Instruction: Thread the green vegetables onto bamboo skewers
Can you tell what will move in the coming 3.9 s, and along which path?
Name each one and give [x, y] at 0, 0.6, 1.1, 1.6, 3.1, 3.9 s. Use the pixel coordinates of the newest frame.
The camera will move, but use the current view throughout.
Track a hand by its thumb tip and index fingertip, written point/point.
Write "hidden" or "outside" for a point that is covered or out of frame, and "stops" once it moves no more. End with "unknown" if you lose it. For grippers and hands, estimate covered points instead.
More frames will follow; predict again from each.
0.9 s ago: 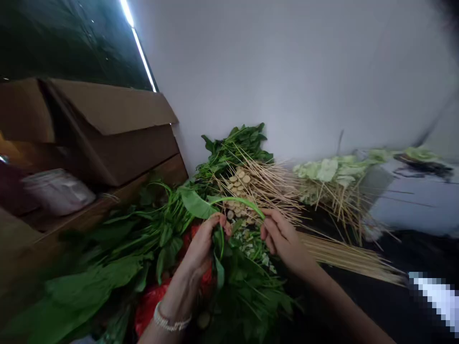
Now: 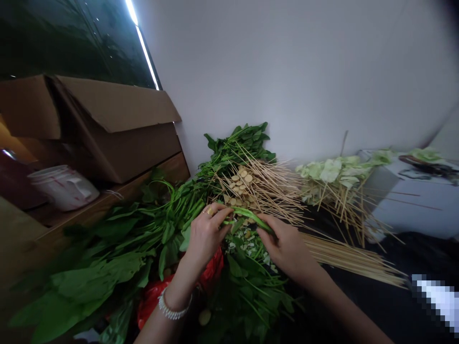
leafy water spinach stalk: [256, 219] [269, 216] [267, 222] [262, 229] [274, 247] [274, 248]
left hand: [230, 219]/[234, 212] [173, 197]/[178, 198] [186, 201]/[187, 201] [222, 213]/[230, 202] [250, 231]/[254, 222] [256, 232]/[256, 235]
right hand: [260, 229]/[254, 218] [270, 217]/[265, 218] [265, 220]/[260, 219] [261, 228]/[254, 227] [260, 226]/[252, 217] [260, 230]/[254, 211]

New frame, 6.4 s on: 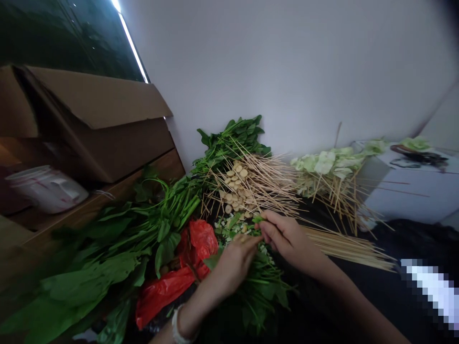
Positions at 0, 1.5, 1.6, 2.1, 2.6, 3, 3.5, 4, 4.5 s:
leafy water spinach stalk: [166, 195] [166, 195] [166, 195] [164, 196] [165, 176] [195, 159] [233, 198] [234, 198] [242, 193]
left hand: [259, 251]/[267, 245] [182, 214]/[185, 211] [172, 210]/[177, 208] [163, 199]/[163, 197] [174, 176]/[170, 179] [196, 159]/[202, 155] [244, 211]/[248, 204] [218, 208]/[225, 199] [218, 209]/[223, 204]
right hand: [260, 224]/[263, 237] [254, 230]/[247, 222] [256, 230]/[248, 221] [251, 231]/[244, 225] [248, 236]/[241, 232] [257, 221]/[249, 218] [252, 223]/[248, 224] [256, 222]/[254, 224] [259, 219]/[257, 221]

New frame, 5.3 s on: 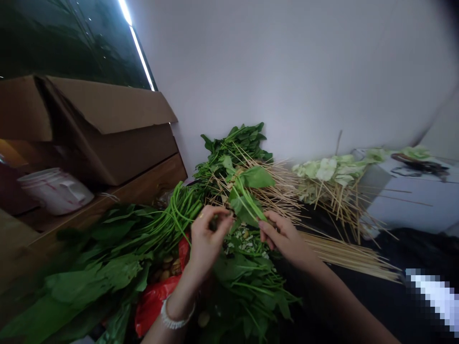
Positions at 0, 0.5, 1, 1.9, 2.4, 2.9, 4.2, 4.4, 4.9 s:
leafy water spinach stalk: [248, 201] [247, 205] [247, 195] [229, 207] [230, 217] [239, 190] [235, 195] [230, 199] [232, 207]
left hand: [226, 215]/[226, 213] [254, 234]/[255, 232] [223, 214]/[223, 222] [213, 212]/[213, 201] [219, 218]/[224, 214] unknown
right hand: [259, 222]/[259, 228] [256, 225]/[254, 226] [261, 221]/[255, 226] [259, 227]/[251, 222] [257, 233]/[248, 227] [268, 213]/[262, 218] [267, 216]/[261, 223] [263, 219]/[260, 227] [259, 226]/[253, 230]

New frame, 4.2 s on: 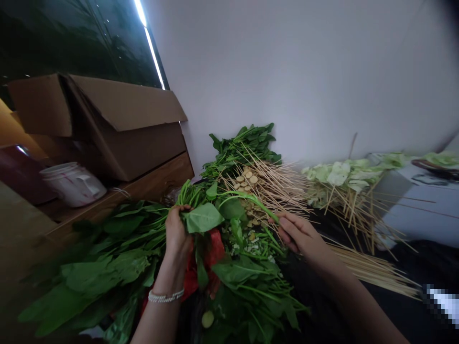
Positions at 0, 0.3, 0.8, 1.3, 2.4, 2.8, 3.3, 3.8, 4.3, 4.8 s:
leafy water spinach stalk: [244, 195] [239, 200] [241, 208] [245, 191] [246, 193] [245, 191] [235, 206] [243, 196] [236, 215] [238, 222]
left hand: [184, 204]/[186, 209] [197, 201]/[198, 203] [232, 212]/[235, 209] [209, 201]/[209, 206] [222, 212]/[221, 217] [237, 215]/[236, 218] [242, 221]/[245, 225] unknown
right hand: [276, 218]/[269, 225] [272, 222]/[268, 229] [268, 228]/[261, 231] [276, 218]/[269, 223] [278, 215]/[269, 224] [275, 216]/[267, 224] [262, 229]/[261, 242] [274, 222]/[272, 233] [271, 232]/[273, 247] [270, 234]/[275, 250]

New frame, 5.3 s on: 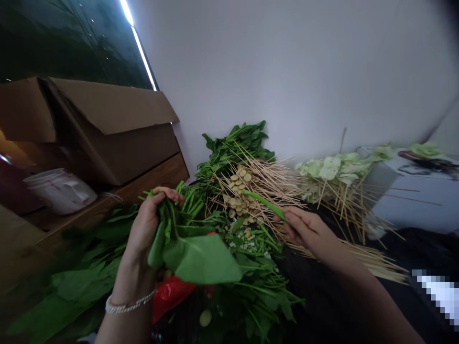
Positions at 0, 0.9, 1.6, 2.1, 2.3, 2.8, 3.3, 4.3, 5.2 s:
leafy water spinach stalk: [268, 204] [263, 219] [39, 278] hidden hidden hidden hidden hidden hidden
leafy water spinach stalk: hidden hidden hidden hidden [176, 203] [253, 214] [256, 213] [256, 223] [252, 220]
left hand: [171, 195]/[174, 199] [259, 242]/[263, 227] [49, 239]/[98, 215] [172, 198]/[168, 194] [180, 208]/[172, 199] [236, 216]/[250, 212] [236, 219]/[232, 202] [260, 227]/[264, 230] [178, 202]/[191, 209]
right hand: [281, 214]/[282, 230] [268, 223]/[264, 221] [259, 241]/[255, 217] [262, 235]/[255, 220] [263, 235]/[256, 220] [286, 204]/[265, 222] [283, 206]/[274, 202] [260, 225]/[251, 219] [285, 204]/[277, 206]

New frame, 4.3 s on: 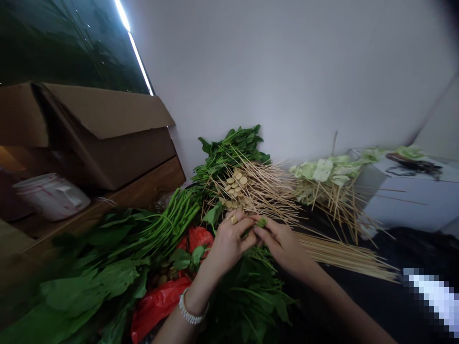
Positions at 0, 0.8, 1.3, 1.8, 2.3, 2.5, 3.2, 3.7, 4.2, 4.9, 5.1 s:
leafy water spinach stalk: [251, 226] [247, 222] [254, 213] [258, 211] [262, 204] [263, 209] [256, 222] [267, 209] [256, 221] [261, 218] [260, 223]
left hand: [255, 230]/[259, 232] [173, 206]/[185, 213] [160, 212]/[169, 219] [217, 224]/[221, 218] unknown
right hand: [255, 228]/[246, 222] [279, 206]/[271, 208] [290, 201]/[283, 202] [296, 197]/[289, 199] [297, 196]/[294, 198] [287, 202]/[285, 203] [263, 215]/[265, 219] [288, 209]/[290, 207] [267, 222]/[266, 217] [261, 218]/[263, 219] [259, 221]/[261, 223]

